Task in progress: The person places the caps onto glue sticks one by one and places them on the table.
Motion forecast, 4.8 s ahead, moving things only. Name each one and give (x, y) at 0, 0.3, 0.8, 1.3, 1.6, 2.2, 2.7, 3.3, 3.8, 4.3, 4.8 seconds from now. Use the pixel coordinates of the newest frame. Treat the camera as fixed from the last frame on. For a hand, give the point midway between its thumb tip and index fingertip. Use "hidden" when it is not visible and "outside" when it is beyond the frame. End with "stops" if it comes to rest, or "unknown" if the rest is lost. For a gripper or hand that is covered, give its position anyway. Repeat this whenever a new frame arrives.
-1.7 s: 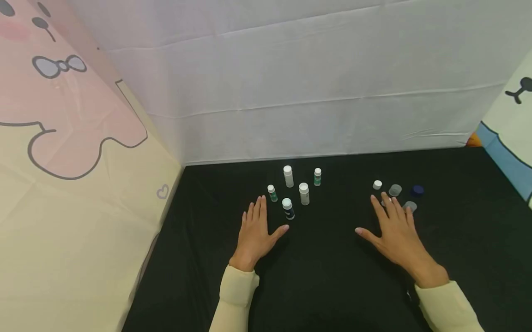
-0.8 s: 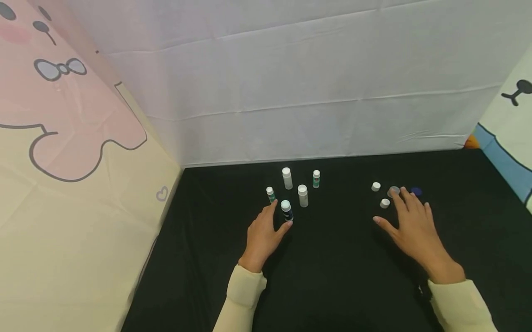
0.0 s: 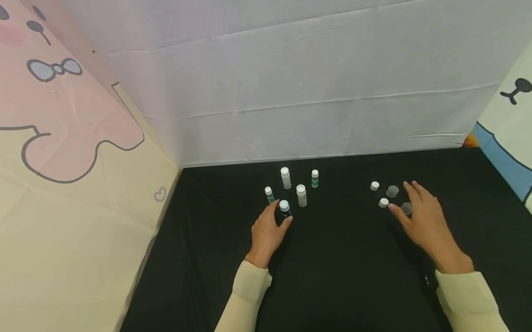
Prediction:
dark blue glue stick: (285, 209) (285, 209) (285, 209) (285, 209) (285, 209) (285, 211) (289, 214) (294, 215) (298, 215) (301, 215) (306, 217)
dark blue cap: (415, 191) (415, 191) (415, 191) (415, 191) (415, 191) (414, 191) (414, 191) (399, 194) (375, 198) (348, 208) (334, 212)
left hand: (283, 208) (284, 208) (285, 209) (285, 209) (285, 208) (288, 210) (292, 213) (294, 213) (297, 213) (299, 214) (303, 215)
right hand: (398, 193) (402, 191) (410, 187) (414, 186) (414, 186) (412, 191) (413, 189) (398, 193) (374, 198) (347, 205) (334, 210)

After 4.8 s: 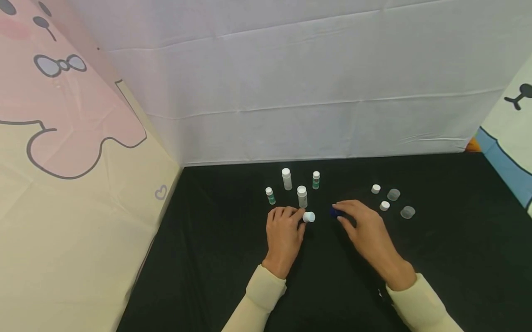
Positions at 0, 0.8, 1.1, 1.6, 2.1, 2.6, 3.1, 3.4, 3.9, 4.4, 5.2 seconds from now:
dark blue glue stick: (306, 218) (309, 219) (309, 219) (310, 221) (312, 221) (314, 223) (312, 224) (311, 224) (309, 226) (295, 223) (274, 221)
dark blue cap: (334, 213) (321, 219) (319, 219) (318, 221) (319, 222) (320, 223) (319, 227) (320, 227) (316, 227) (301, 223) (280, 222)
left hand: (303, 216) (307, 217) (308, 218) (311, 219) (313, 220) (314, 223) (313, 226) (314, 226) (309, 225) (294, 222) (274, 222)
right hand: (335, 212) (323, 218) (321, 220) (320, 222) (321, 222) (320, 225) (319, 229) (320, 229) (321, 226) (331, 222) (352, 216)

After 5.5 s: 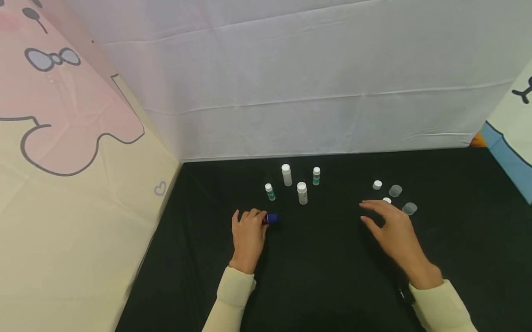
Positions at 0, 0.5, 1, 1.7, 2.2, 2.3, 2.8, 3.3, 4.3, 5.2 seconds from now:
dark blue glue stick: (265, 219) (258, 219) (256, 218) (253, 219) (252, 219) (252, 219) (241, 219) stops
dark blue cap: (272, 219) (265, 218) (262, 219) (258, 221) stops
left hand: (267, 218) (259, 218) (256, 218) (252, 220) (251, 222) (251, 222) (258, 217) (265, 204) (266, 195) (267, 190)
right hand: (360, 211) (374, 208) (384, 206) (405, 205) (409, 206) (410, 206) (409, 205) (406, 206) (403, 207) (384, 202)

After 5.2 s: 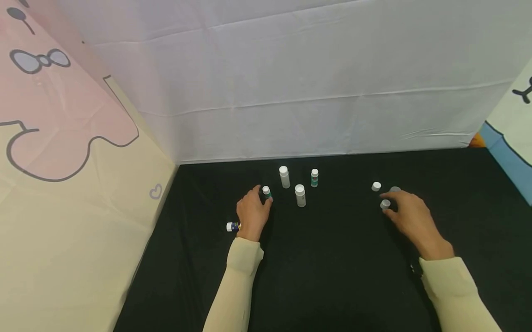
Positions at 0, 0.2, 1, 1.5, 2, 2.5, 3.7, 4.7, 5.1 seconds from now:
small green glue stick: (268, 194) (268, 194) (267, 195) (270, 199) (275, 205) (283, 211) (304, 219) (310, 225) (311, 227)
small white cap: (385, 205) (385, 205) (383, 208) (380, 209) (374, 207) (365, 207) (324, 219) (314, 225) (314, 228)
left hand: (264, 192) (264, 191) (268, 193) (271, 198) (276, 205) (284, 211) (303, 217) (309, 223) (311, 227)
right hand: (384, 204) (379, 204) (379, 206) (378, 208) (372, 207) (364, 208) (327, 220) (316, 228) (314, 230)

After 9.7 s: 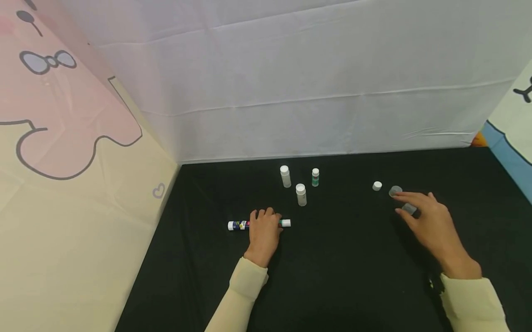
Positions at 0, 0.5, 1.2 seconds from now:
left hand: (281, 223) (290, 206) (298, 193)

